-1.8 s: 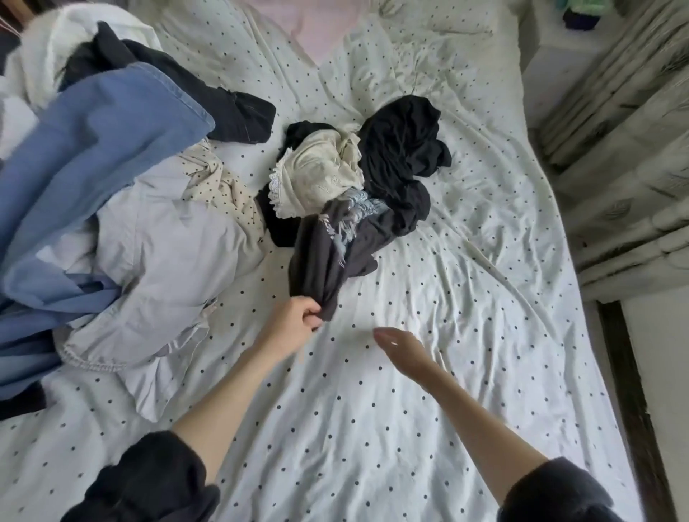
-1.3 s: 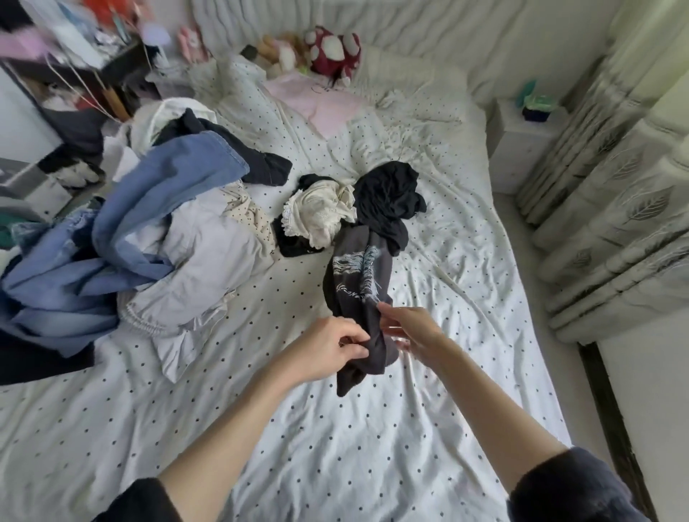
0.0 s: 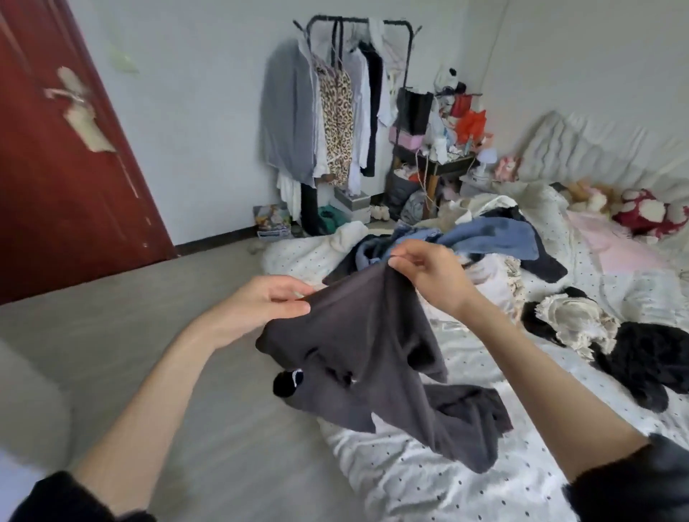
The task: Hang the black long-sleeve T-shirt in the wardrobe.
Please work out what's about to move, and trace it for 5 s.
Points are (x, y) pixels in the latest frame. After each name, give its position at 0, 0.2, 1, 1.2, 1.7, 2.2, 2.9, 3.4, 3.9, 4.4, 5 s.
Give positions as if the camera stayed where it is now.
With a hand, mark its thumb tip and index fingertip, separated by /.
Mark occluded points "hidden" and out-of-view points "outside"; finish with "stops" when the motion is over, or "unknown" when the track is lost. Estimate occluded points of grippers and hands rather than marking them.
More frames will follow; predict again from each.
black T-shirt with white print: (371, 355) (281, 366) outside hidden hidden hidden hidden hidden hidden hidden hidden
left hand: (310, 309)/(319, 298) (223, 295)/(233, 305) outside outside unknown
right hand: (390, 259)/(389, 262) (309, 242)/(309, 241) outside unknown

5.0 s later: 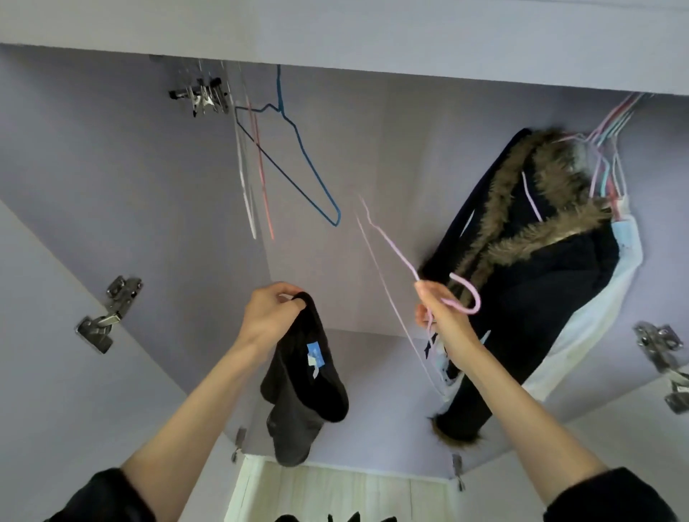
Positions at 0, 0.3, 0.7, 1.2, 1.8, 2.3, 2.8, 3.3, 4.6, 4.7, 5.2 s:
black T-shirt with white print: (301, 387) (312, 422) (304, 409) (332, 371) (340, 370) (308, 339) (312, 337) (337, 343) (350, 356) (358, 361) (424, 385)
light pink wire hanger: (415, 296) (432, 356) (419, 351) (382, 342) (392, 298) (376, 259) (304, 255) (324, 251) (383, 245) (395, 251) (454, 277)
left hand: (299, 302)/(306, 294) (289, 311)/(284, 312) (292, 304)/(289, 308) (352, 298)/(351, 300) (348, 267)/(350, 258) (316, 221)/(323, 211) (252, 247)/(258, 237) (274, 236)/(279, 225) (279, 264)/(281, 252) (290, 269)/(293, 257) (345, 264)/(362, 251)
right hand: (417, 284)/(413, 299) (442, 312)/(431, 329) (428, 304)/(428, 331) (389, 288)/(388, 316) (422, 283)/(424, 302) (361, 324)/(360, 309) (428, 299)/(429, 296) (407, 286)/(405, 251) (445, 276)/(444, 247) (430, 271)/(426, 262) (467, 297)/(462, 299)

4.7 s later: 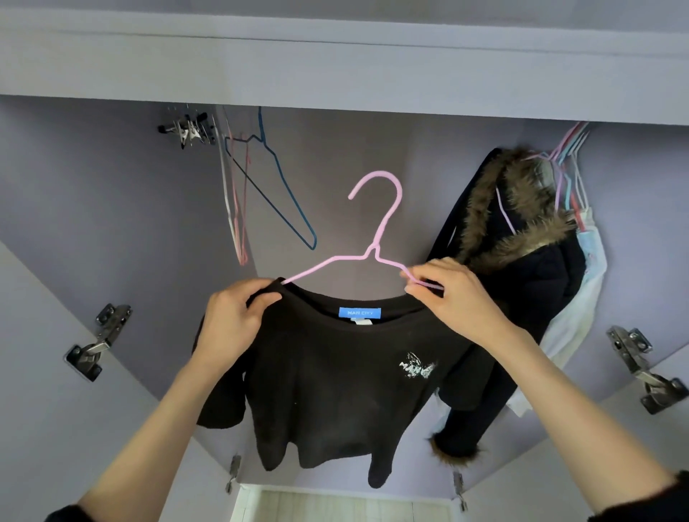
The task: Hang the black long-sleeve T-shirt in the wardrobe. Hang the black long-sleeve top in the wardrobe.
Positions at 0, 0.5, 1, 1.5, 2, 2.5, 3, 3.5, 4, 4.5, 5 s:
black T-shirt with white print: (339, 377) (408, 398) (474, 329) (475, 275) (489, 292) (497, 286) (511, 309) (511, 309) hidden hidden hidden
light pink wire hanger: (368, 269) (429, 291) (487, 189) (534, 171) (546, 165) (561, 167) (569, 173) hidden hidden hidden hidden
left hand: (273, 291)/(275, 279) (325, 283)/(342, 270) (350, 181)/(397, 98) (346, 172)/(399, 92) (344, 173)/(396, 94) (351, 199)/(389, 116) (281, 379)/(284, 338) unknown
right hand: (407, 286)/(402, 278) (445, 309)/(441, 312) (475, 231)/(464, 219) (511, 183)/(506, 169) (532, 195)/(529, 187) (537, 199)/(539, 183) (370, 340)/(362, 315) outside unknown

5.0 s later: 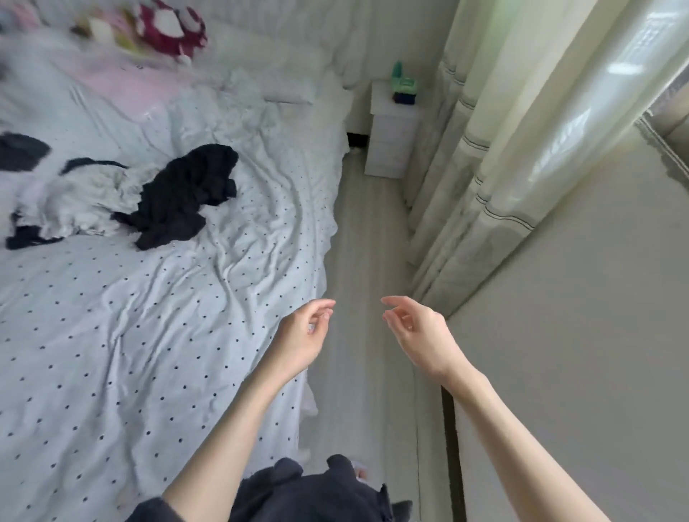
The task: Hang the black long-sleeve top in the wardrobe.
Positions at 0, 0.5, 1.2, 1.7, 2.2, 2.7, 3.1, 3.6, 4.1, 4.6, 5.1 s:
plain black long-sleeve top: (183, 194) (183, 194) (183, 194) (181, 185) (184, 150) (200, 131) (221, 108) (217, 126) (236, 165) (224, 189) (243, 154)
left hand: (324, 313)/(335, 303) (290, 195)/(293, 191) (238, 171)/(234, 170) (219, 183)/(208, 183) (246, 165)/(227, 161) (246, 145)/(241, 138) (207, 127)/(199, 125) (255, 148)/(258, 148) (233, 180)/(232, 185) (159, 239)/(154, 243) (228, 161)/(225, 162)
right hand: (387, 311)/(379, 301) (329, 171)/(319, 171) (253, 139)/(244, 142) (233, 163)/(225, 162) (240, 139)/(241, 143) (246, 110)/(237, 112) (227, 69)/(211, 71) (237, 91)/(240, 94) (232, 131)/(235, 139) (185, 188)/(176, 197) (225, 175)/(224, 172)

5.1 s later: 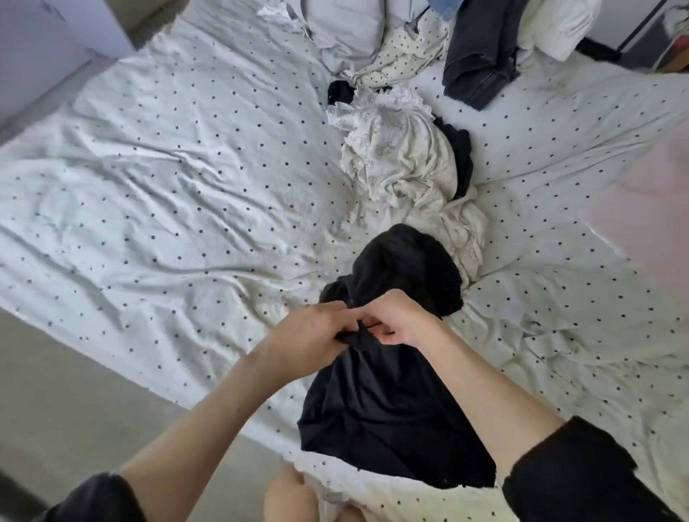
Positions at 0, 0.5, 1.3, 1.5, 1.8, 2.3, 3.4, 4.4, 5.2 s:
plain black long-sleeve top: (393, 371) (397, 483) hidden hidden hidden hidden outside outside outside
left hand: (350, 331)/(356, 327) (251, 350)/(261, 303) unknown
right hand: (350, 322)/(356, 322) (322, 316)/(308, 314) unknown

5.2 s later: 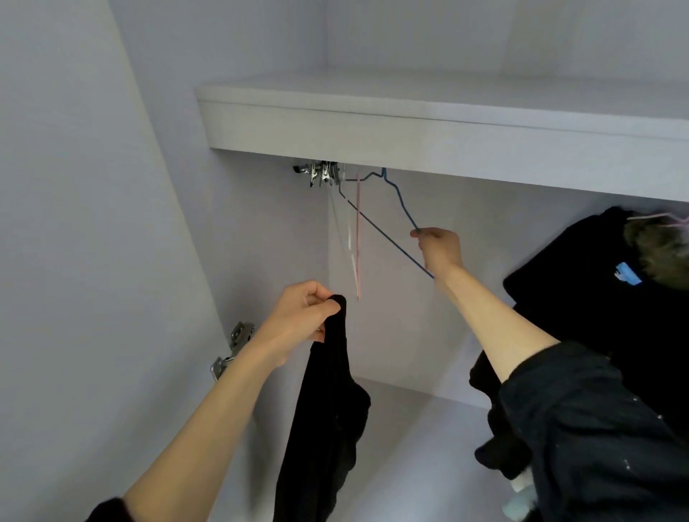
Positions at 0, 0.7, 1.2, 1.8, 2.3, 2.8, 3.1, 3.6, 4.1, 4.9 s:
plain black long-sleeve top: (323, 414) (386, 411) (382, 416) (386, 460) (405, 438) (397, 431) (405, 447) (408, 431) (391, 400) (429, 419)
blue wire hanger: (388, 215) (431, 218) (458, 226) (505, 356) (502, 387) (492, 396) (481, 401) (491, 361) (438, 326) (461, 324)
left hand: (333, 307)/(336, 307) (366, 312)/(371, 313) (379, 317)/(383, 317) (385, 334)/(390, 333) (380, 330)/(382, 335) (414, 329)/(416, 337) (453, 352)/(453, 356) (426, 332)/(433, 333) (382, 304)/(388, 307) (403, 295)/(410, 292)
right hand: (422, 240)/(410, 234) (467, 252)/(451, 245) (504, 268)/(486, 259) (528, 314)/(512, 326) (526, 354)/(541, 383) (494, 344)/(510, 389) (497, 330)/(474, 369) (512, 361)/(516, 386) (492, 410)/(494, 396) (530, 353)/(524, 325)

